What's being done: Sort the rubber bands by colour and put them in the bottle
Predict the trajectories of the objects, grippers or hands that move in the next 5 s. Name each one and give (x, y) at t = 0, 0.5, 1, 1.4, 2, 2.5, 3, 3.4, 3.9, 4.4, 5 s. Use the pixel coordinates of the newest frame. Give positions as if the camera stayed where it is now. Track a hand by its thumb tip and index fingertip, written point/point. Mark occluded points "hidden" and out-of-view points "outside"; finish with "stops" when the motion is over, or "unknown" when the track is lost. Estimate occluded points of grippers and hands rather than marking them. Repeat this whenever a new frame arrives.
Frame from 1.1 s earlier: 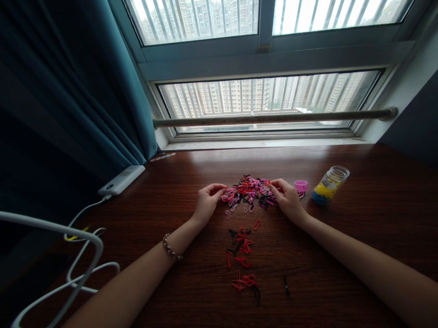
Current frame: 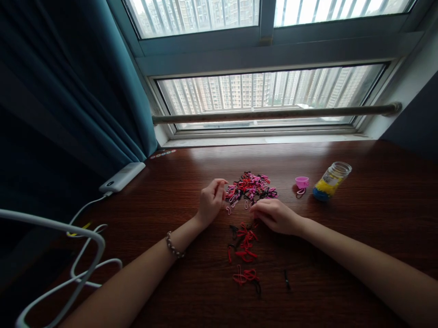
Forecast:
black knotted rubber band: (287, 280) (287, 280) (287, 280) (287, 280) (287, 280) (287, 280) (287, 280) (287, 280) hidden hidden (270, 233)
left hand: (225, 186)/(228, 186) (237, 221)/(240, 217) (234, 234)/(237, 233) (236, 226)/(237, 226) (237, 222)/(236, 223) (233, 212)/(232, 205) (233, 225)/(233, 226) (230, 204)/(232, 201) (230, 248)/(231, 250) (230, 205)/(230, 207) (228, 188)/(229, 186)
right hand: (259, 214)/(251, 216) (253, 226)/(244, 221) (252, 225)/(246, 221) (252, 222)/(246, 220) (252, 222)/(247, 220) (251, 216)/(245, 213) (246, 238)/(244, 241) (261, 199)/(258, 193) (261, 298)/(267, 296) (283, 271)/(278, 279) (275, 233)/(268, 234)

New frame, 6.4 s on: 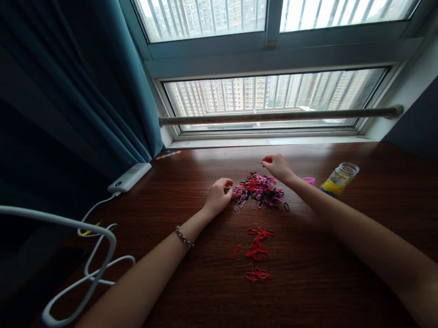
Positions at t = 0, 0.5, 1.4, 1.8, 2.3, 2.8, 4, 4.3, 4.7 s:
left hand: (232, 188)/(234, 186) (249, 202)/(255, 190) (237, 186)/(235, 180) (238, 185)/(236, 186) (246, 195)/(246, 204) (232, 197)/(232, 194) (253, 216)/(250, 221) (250, 215)/(261, 214) (250, 214)/(265, 210)
right hand: (261, 161)/(261, 163) (279, 174)/(274, 174) (278, 175)/(275, 178) (277, 178)/(275, 185) (263, 196)/(254, 190) (262, 193)/(254, 188) (266, 192)/(262, 191) (267, 189)/(265, 189) (272, 181)/(266, 189)

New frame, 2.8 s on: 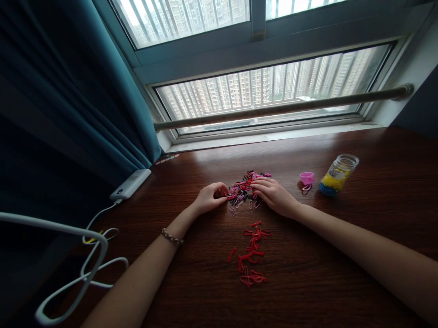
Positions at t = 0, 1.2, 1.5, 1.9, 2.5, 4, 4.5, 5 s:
left hand: (227, 198)/(228, 195) (246, 218)/(244, 223) (245, 217)/(255, 214) (245, 216)/(259, 211) (255, 221)/(262, 219) (232, 197)/(233, 195) (231, 189)/(230, 191) (230, 188)/(229, 189)
right hand: (257, 193)/(249, 188) (260, 192)/(256, 190) (259, 189)/(257, 189) (264, 180)/(259, 189) (265, 182)/(263, 179) (259, 190)/(252, 188) stops

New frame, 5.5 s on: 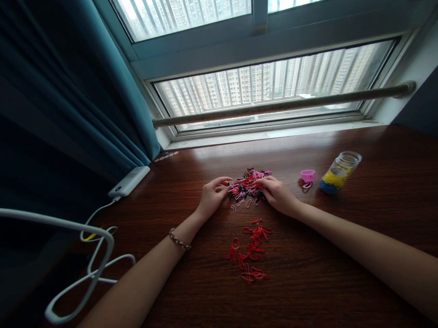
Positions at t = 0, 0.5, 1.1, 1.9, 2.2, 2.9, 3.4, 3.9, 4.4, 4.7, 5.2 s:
red rubber band: hidden hidden hidden (262, 177) (258, 187) (247, 217) stops
left hand: (231, 187)/(232, 182) (227, 187)/(232, 186) (235, 192)/(236, 193) (243, 200)/(249, 198) (231, 188)/(233, 187) (232, 187)/(231, 186) (232, 188)/(231, 187) (243, 201)/(243, 202) (249, 211)/(250, 214) (229, 185)/(229, 186) (234, 191)/(236, 188)
right hand: (262, 188)/(253, 186) (263, 191)/(252, 195) (262, 187)/(258, 187) (265, 179)/(261, 177) (252, 219)/(242, 218) (249, 205)/(242, 187) (257, 188)/(250, 183) (264, 180)/(264, 179) (264, 178)/(264, 177) (254, 209)/(250, 210) (263, 187)/(259, 186)

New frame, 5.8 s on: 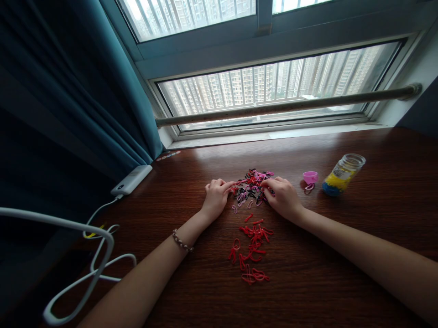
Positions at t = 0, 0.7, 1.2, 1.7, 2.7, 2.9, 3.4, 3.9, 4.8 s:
right hand: (266, 189)/(261, 188) (267, 193)/(262, 190) (262, 188)/(259, 187) (260, 194)/(250, 188) (265, 182)/(265, 181) (266, 180)/(266, 178) (269, 176)/(266, 177) (264, 178)/(262, 175) (263, 231)/(258, 230)

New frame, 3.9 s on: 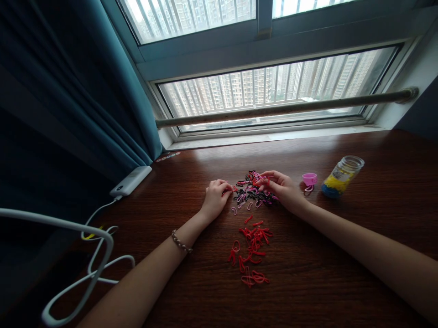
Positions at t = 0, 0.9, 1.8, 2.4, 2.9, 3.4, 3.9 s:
left hand: (231, 191)/(233, 192) (234, 192)/(235, 191) (221, 185)/(225, 182) (224, 193)/(223, 193) (227, 185)/(224, 187) (223, 182)/(223, 178) (225, 181)/(223, 181)
right hand: (264, 180)/(262, 177) (263, 233)/(258, 232) (254, 227)/(249, 229) (257, 190)/(255, 192) (269, 176)/(266, 178) stops

